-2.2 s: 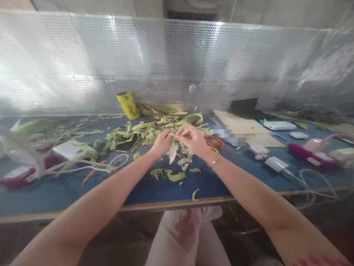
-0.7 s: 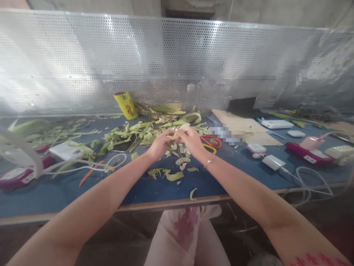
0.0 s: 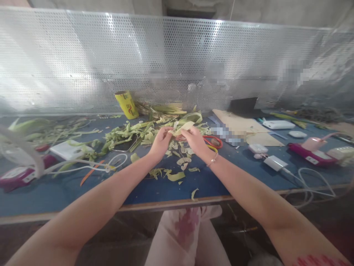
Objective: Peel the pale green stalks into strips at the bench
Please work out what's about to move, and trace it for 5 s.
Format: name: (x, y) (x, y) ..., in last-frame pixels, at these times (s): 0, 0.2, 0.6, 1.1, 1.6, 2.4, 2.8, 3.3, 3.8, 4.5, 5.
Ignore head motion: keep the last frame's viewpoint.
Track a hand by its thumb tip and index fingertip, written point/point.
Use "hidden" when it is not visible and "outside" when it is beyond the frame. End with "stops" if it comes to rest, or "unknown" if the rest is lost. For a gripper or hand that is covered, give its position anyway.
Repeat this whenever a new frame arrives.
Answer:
left hand: (171, 132)/(173, 130) (171, 134)/(174, 130) (172, 136)/(176, 129) (172, 138)/(178, 131) (175, 138)/(183, 135) (173, 137)/(178, 131) (174, 137)/(176, 129) (174, 135)/(177, 130) (174, 136)/(180, 134) (176, 137)/(177, 136) (176, 137)/(175, 137)

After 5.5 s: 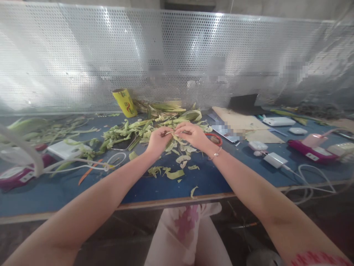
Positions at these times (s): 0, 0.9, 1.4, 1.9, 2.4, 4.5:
left hand: (173, 134)/(173, 134) (177, 136)/(173, 134) (178, 137)/(176, 135) (177, 136)/(175, 135) (177, 136)/(174, 134) (166, 128)/(164, 132)
right hand: (177, 134)/(175, 136) (177, 134)/(178, 133) (176, 137)/(178, 135) (176, 136)/(176, 134) (178, 128)/(182, 132) (177, 129)/(177, 130)

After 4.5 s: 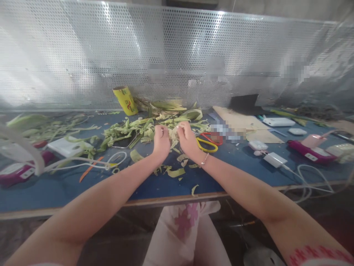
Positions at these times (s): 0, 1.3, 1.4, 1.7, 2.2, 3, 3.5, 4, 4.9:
pale green husk strip: (174, 134) (181, 134) (181, 135) (183, 137) (180, 127) (173, 127) (172, 129) stops
left hand: (167, 127)/(165, 131) (174, 130)/(175, 131) (174, 132)/(177, 132) (181, 139)/(182, 136) (172, 132)/(170, 133) (172, 129)/(168, 132) (174, 132)/(173, 133) (169, 126)/(169, 136) (164, 123)/(166, 132)

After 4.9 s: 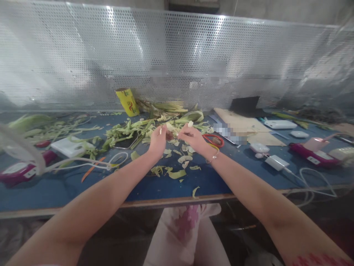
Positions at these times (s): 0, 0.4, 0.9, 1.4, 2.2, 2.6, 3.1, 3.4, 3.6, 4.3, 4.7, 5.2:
pale green husk strip: (174, 132) (173, 133) (181, 139) (180, 138) (179, 133) stops
left hand: (166, 124)/(167, 133) (163, 123)/(165, 132) (164, 122)/(171, 129) (180, 133)/(179, 137) (179, 137)/(177, 135) (179, 138)/(178, 133) (175, 141)/(174, 135) unknown
right hand: (176, 134)/(180, 141) (175, 138)/(180, 143) (186, 134)/(193, 138) (186, 128)/(190, 132) (177, 134)/(181, 135) (178, 133)/(180, 133) (181, 134)/(184, 140) (182, 134)/(182, 139) (182, 133)/(181, 137) (185, 130)/(180, 130) (182, 135)/(178, 132) (180, 133)/(178, 130)

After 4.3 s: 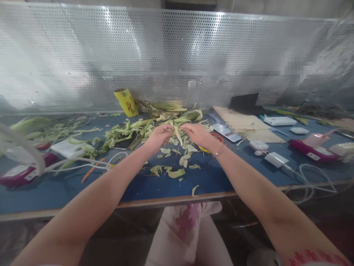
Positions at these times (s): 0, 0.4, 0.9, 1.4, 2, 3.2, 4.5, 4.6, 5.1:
left hand: (175, 132)/(173, 130) (178, 130)/(174, 134) (178, 131)/(176, 134) (175, 133)/(177, 131) (180, 140)/(178, 131) (181, 138)/(179, 137) (181, 144)/(179, 142) (181, 144)/(179, 143) (180, 146)/(178, 145)
right hand: (184, 129)/(179, 130) (181, 134)/(176, 132) (178, 133)/(177, 129) (180, 129)/(176, 129) (176, 137)/(174, 129) (187, 121)/(186, 127) (190, 119)/(187, 124) stops

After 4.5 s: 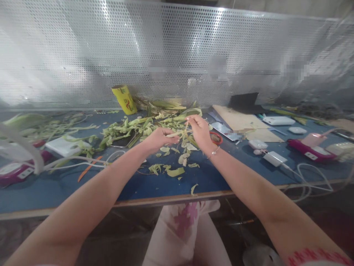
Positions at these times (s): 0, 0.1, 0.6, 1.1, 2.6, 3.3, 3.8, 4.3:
pale green husk strip: (181, 134) (181, 134) (181, 134) (182, 133) (182, 136) (181, 136) (177, 129) (171, 129)
left hand: (180, 142)/(178, 140) (181, 143)/(178, 141) (179, 144)/(177, 143) (175, 128)/(179, 137) (180, 142)/(176, 144) (179, 137)/(175, 142) (174, 124)/(167, 134) (171, 122)/(165, 132)
right hand: (189, 118)/(186, 123) (189, 118)/(186, 123) (188, 118)/(184, 122) (187, 119)/(182, 122) (181, 125)/(179, 130) (178, 127)/(174, 130) (185, 125)/(186, 130) (172, 134)/(175, 136)

